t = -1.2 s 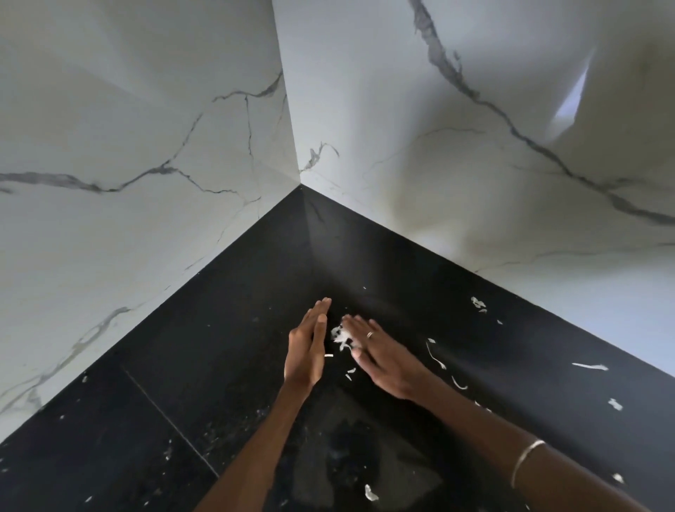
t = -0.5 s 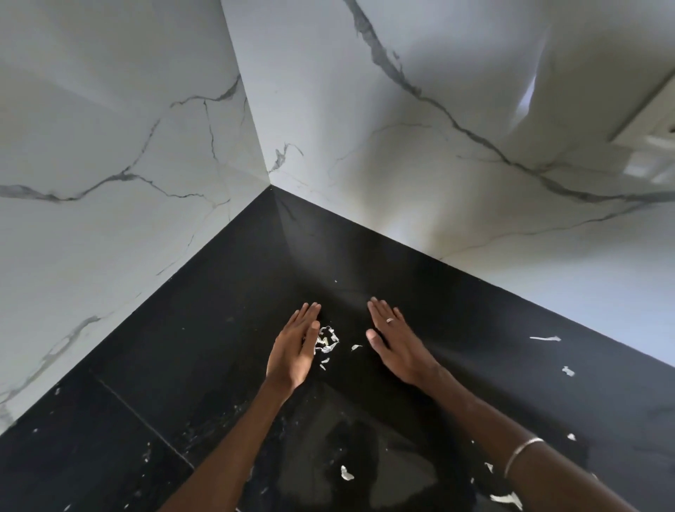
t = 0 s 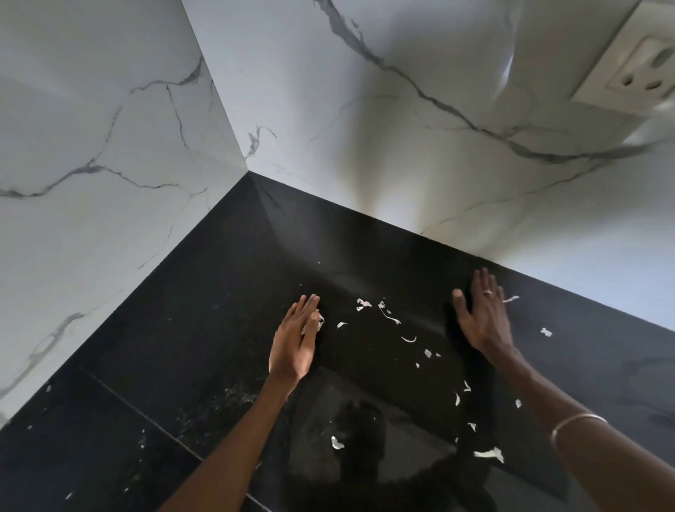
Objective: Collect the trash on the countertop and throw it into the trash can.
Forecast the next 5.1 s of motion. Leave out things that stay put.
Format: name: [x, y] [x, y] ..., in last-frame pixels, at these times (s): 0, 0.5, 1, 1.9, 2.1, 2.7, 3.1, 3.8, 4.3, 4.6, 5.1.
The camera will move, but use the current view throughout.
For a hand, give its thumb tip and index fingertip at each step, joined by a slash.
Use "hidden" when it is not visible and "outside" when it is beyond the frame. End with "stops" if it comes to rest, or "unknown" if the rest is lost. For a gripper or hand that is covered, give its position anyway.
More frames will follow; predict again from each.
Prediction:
bunch of white peel scraps: [353, 312] [350, 324] [352, 322] [352, 322] [361, 381] [391, 417] [379, 408] [368, 408] [368, 408] [368, 408] [375, 443]
left hand: [313, 313]/[315, 299] [312, 315]/[313, 299] [314, 317]/[316, 299] [352, 366]/[356, 346] [354, 371]/[355, 349] [361, 385]/[363, 361] [362, 416]/[369, 391] [329, 411]/[320, 379] [334, 409]/[315, 376] [327, 407]/[308, 379] [352, 442]/[348, 409]
right hand: [456, 291]/[479, 272] [372, 321]/[375, 293] [453, 320]/[474, 297] [541, 397]/[573, 377] [431, 396]/[450, 362] outside/[606, 481] [397, 449]/[426, 414] [400, 369]/[411, 340] [330, 261]/[335, 246] [302, 315]/[290, 302] [387, 459]/[359, 431]

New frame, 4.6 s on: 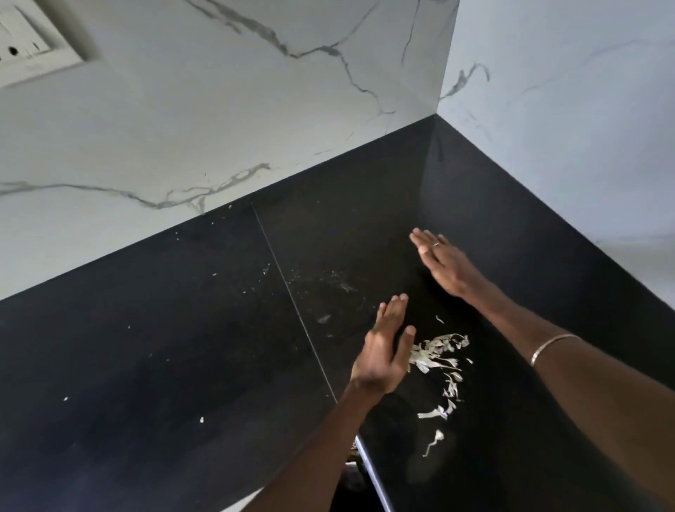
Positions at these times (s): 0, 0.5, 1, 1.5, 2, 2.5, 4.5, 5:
bunch of white peel scraps: [441, 361] [428, 389] [414, 377] [401, 393] [419, 427] [412, 418] hidden hidden
left hand: [409, 325]/[403, 296] [418, 362]/[425, 340] [406, 369]/[414, 346] [372, 368]/[382, 345] [390, 407]/[403, 382] [305, 479]/[325, 446] unknown
right hand: [423, 249]/[416, 235] [441, 395]/[427, 360] [410, 392]/[422, 356] [403, 381]/[390, 355] [440, 453]/[448, 409] [419, 418]/[410, 388] unknown

